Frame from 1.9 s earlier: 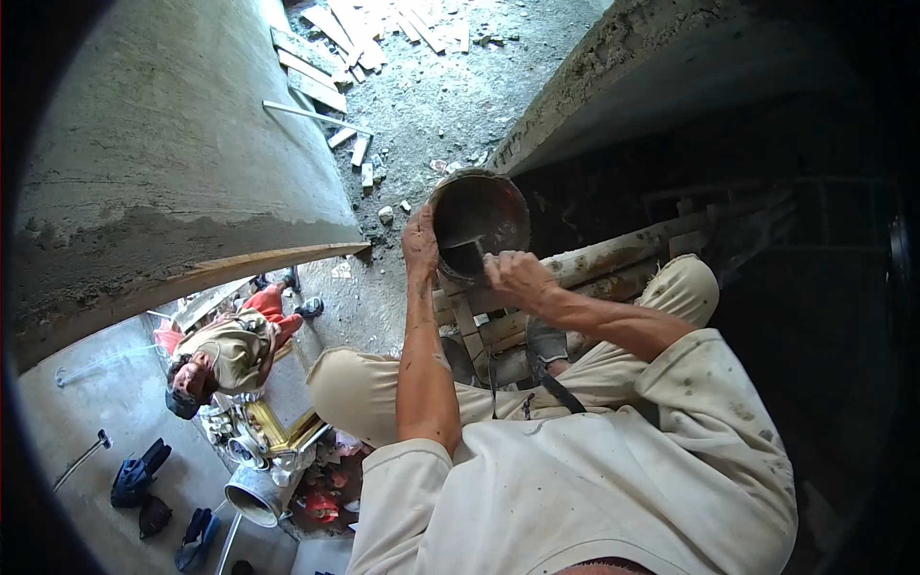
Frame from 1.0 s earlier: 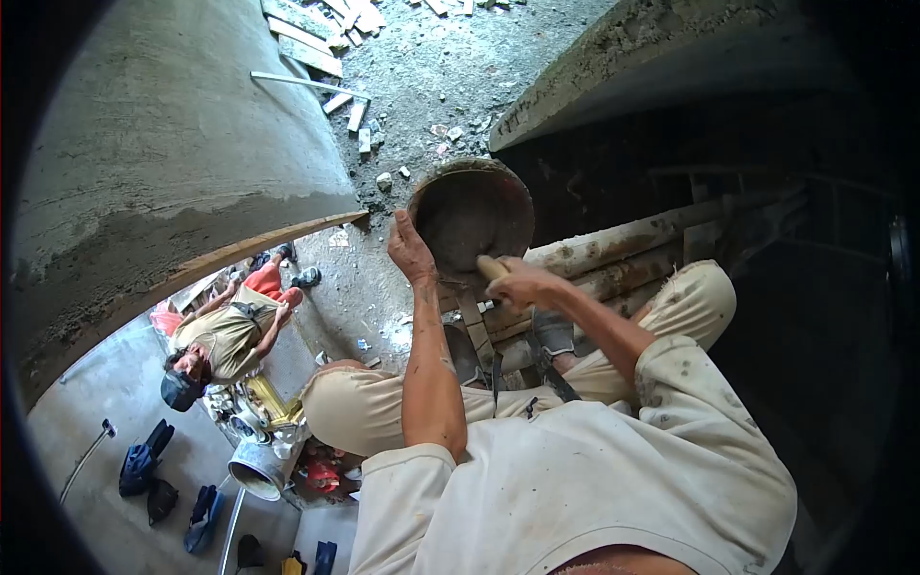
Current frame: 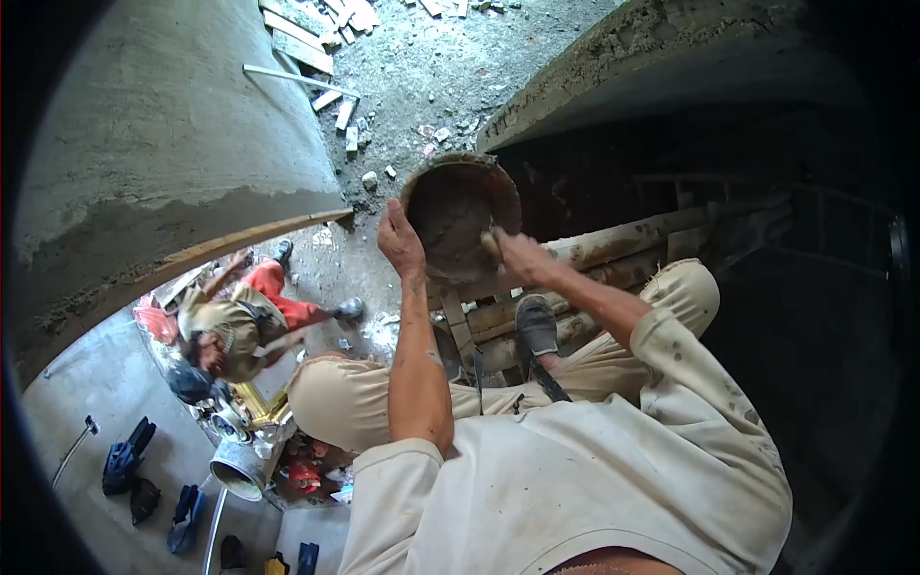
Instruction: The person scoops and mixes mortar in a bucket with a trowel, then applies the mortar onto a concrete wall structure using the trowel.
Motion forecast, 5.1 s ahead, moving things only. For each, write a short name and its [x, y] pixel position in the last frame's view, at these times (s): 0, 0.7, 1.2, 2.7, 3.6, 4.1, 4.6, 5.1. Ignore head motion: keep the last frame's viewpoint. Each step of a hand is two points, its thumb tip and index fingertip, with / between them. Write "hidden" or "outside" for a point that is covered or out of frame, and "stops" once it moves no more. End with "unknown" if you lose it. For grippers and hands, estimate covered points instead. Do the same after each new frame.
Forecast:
round mortar bucket: [460, 218] [454, 215] [450, 212] [444, 214] [446, 217] [446, 218] [458, 216] [430, 213]
wooden-handled trowel: [486, 234] [505, 231] [485, 227] [478, 242] [483, 245] [482, 246] [491, 240] [461, 226]
left hand: [394, 195]/[403, 204] [385, 195]/[400, 207] [378, 197]/[381, 199] [367, 204]/[375, 208] [370, 212]/[384, 213] [369, 214]/[384, 212] [392, 212]/[406, 210] [371, 214]/[377, 218]
right hand: [506, 262]/[499, 232] [526, 261]/[526, 238] [496, 247]/[495, 238] [574, 375]/[571, 365] [583, 383]/[579, 374] [589, 369]/[586, 356] [677, 240]/[683, 224] [732, 287]/[735, 284]

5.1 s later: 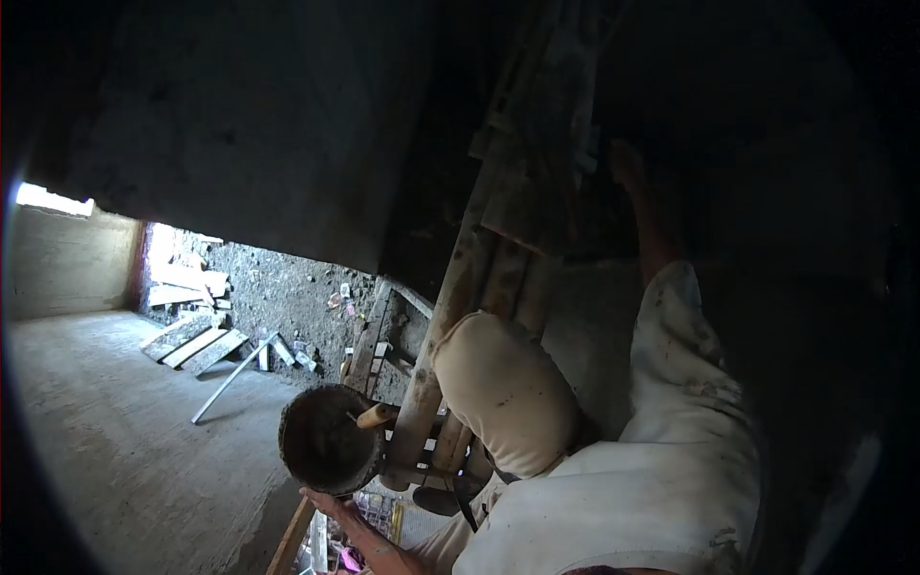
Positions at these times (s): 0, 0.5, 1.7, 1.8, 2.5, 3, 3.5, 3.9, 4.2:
round mortar bucket: [332, 438] [333, 443] [334, 444] [335, 447] [335, 438] [324, 445] [324, 457] [322, 481] [336, 475]
wooden-handled trowel: [359, 418] [356, 423] [358, 423] [359, 424] [363, 416] [355, 430] [350, 446] [355, 477] [359, 471]
clear plastic cup: [589, 151] [589, 151] [593, 141] [597, 138] [337, 229] [325, 424] [321, 449] [225, 533] outside
left hand: [300, 487]/[313, 475] [306, 489]/[319, 474] [313, 486]/[323, 474] [316, 490]/[324, 476] [308, 488]/[316, 474] [297, 486]/[308, 471] [301, 492]/[310, 478] [302, 505]/[311, 489] [307, 499]/[316, 485]
right hand: [603, 146]/[604, 137] [586, 145]/[581, 136] [594, 140]/[595, 149] [603, 137]/[604, 141] [373, 247]/[354, 251] [335, 435]/[335, 432] [324, 457]/[324, 452] [238, 544]/[233, 539] outside

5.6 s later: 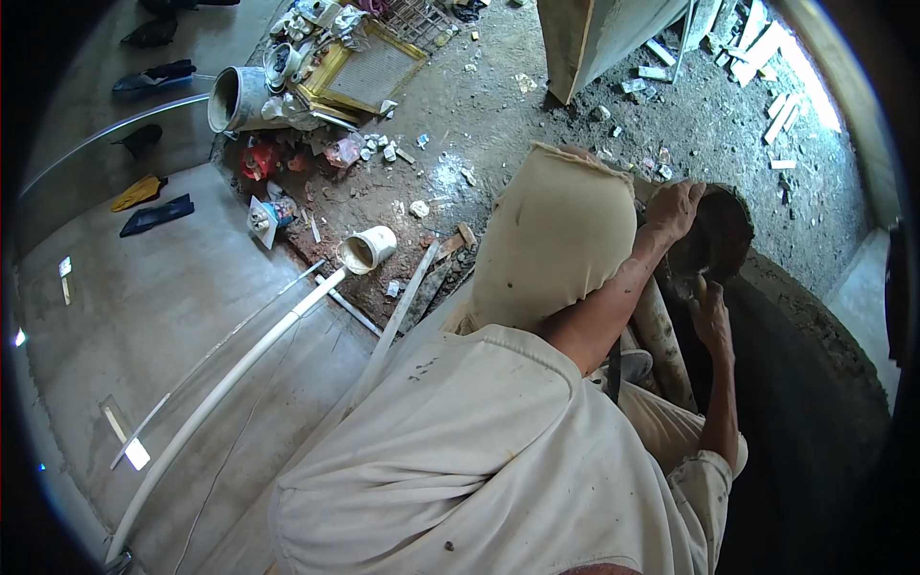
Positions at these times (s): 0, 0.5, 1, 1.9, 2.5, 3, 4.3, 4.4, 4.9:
round mortar bucket: [710, 237] [712, 244] [718, 248] [716, 242] [722, 252] [718, 248] stops
wooden-handled trowel: [700, 283] [711, 269] [737, 275] [737, 283] [750, 256] [696, 261] [755, 283] [749, 267] [728, 264]
left hand: [703, 179]/[692, 187] [707, 183]/[696, 186] [713, 189]/[697, 187] [714, 180]/[697, 176] [727, 193]/[708, 188] [713, 188]/[700, 184] [708, 182]/[693, 182] stops
right hand: [696, 296]/[705, 283] [716, 295]/[720, 285] [738, 295]/[742, 294] [728, 299]/[735, 294] [749, 283]/[757, 269] [690, 285]/[691, 290] [751, 305]/[760, 283] [738, 298]/[749, 278] [729, 296]/[731, 293]

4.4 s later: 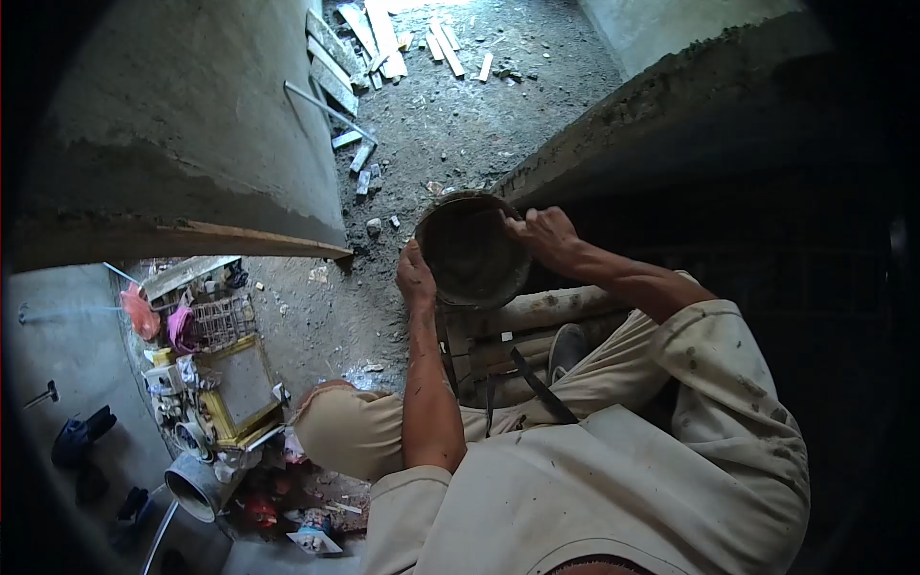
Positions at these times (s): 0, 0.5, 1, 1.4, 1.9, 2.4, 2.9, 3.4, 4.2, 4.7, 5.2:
wooden-handled trowel: [503, 218] [484, 252] [505, 265] [481, 285] [492, 274] [498, 252] [493, 237] [492, 257] [493, 230] [462, 219] [498, 205]
right hand: [527, 243]/[515, 221] [513, 265]/[514, 256] [535, 270]/[522, 258] [509, 301]/[506, 276] [522, 283]/[510, 272] [524, 266]/[515, 254] [510, 259]/[501, 250] [508, 270]/[498, 256] [511, 248]/[503, 235] [491, 236]/[487, 225] [520, 219]/[513, 207]

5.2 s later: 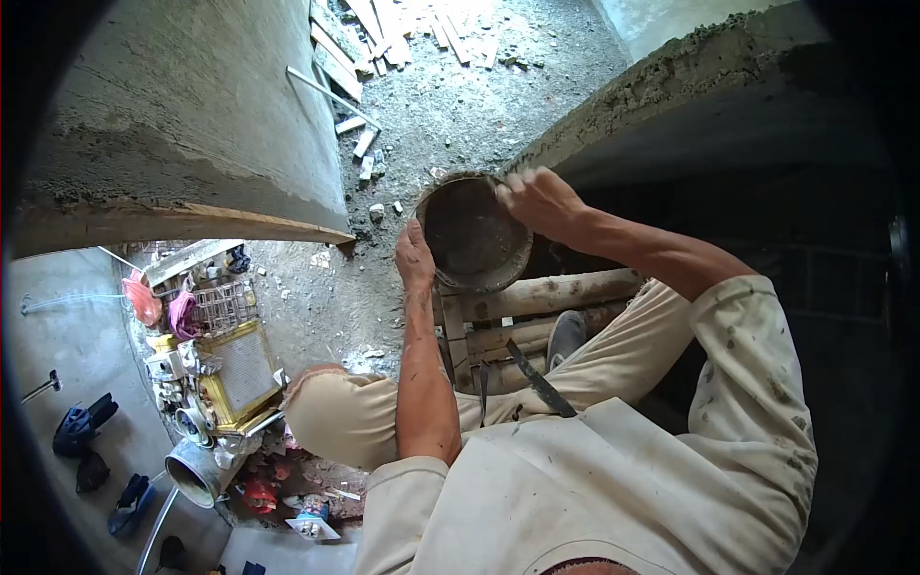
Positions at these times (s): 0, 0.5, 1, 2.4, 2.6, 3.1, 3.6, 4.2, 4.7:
round mortar bucket: [473, 233] [476, 232] [470, 232] [463, 234] [459, 235] [468, 233] [491, 229] [501, 230] [504, 220]
wooden-handled trowel: [496, 187] [488, 263] [479, 230] [537, 229] [556, 226] [563, 194] [556, 224] [519, 267] [524, 251]
left hand: [413, 215]/[414, 217] [417, 215]/[416, 217] [408, 217]/[407, 219] [397, 220]/[405, 221] [392, 225]/[398, 225] [427, 230]/[414, 222] [455, 216]/[447, 198] [474, 203]/[466, 190] [477, 186]/[470, 177]
right hand: [518, 202]/[512, 189] [510, 273]/[512, 266] [506, 235]/[498, 243] [559, 248]/[549, 240] [584, 261]/[570, 235] [571, 266]/[563, 240] [572, 241]/[571, 231] [527, 288]/[532, 285] [527, 276]/[527, 283]

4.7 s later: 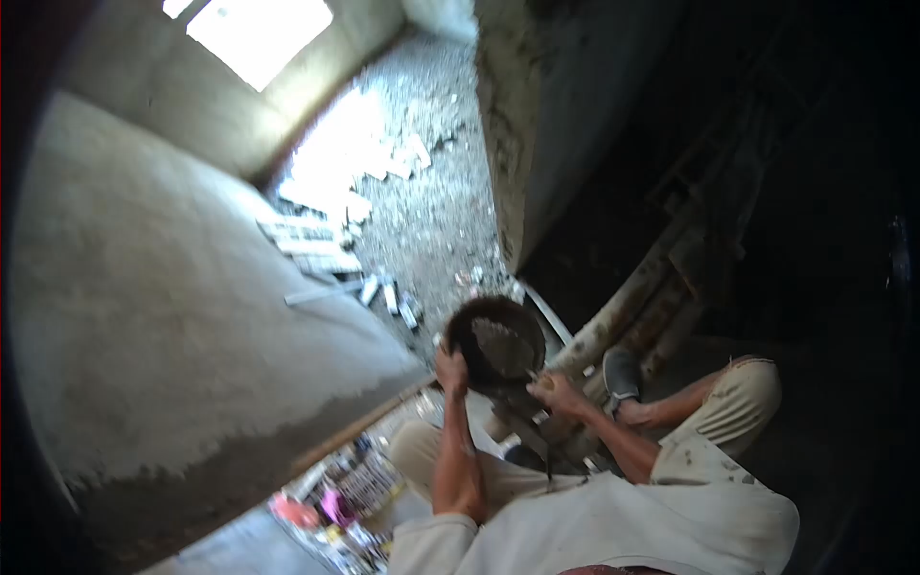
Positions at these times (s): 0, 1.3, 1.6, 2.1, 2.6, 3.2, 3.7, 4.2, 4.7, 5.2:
round mortar bucket: [494, 345] [432, 471] [415, 561] outside hidden hidden outside outside outside hidden
wooden-handled trowel: [519, 362] [850, 270] [764, 221] hidden [753, 565] hidden hidden hidden hidden hidden
left hand: [456, 340]/[449, 334] [403, 538]/[396, 520] outside outside unknown
right hand: [531, 382]/[539, 379] [867, 287]/[837, 285] [675, 210]/[716, 198] unknown

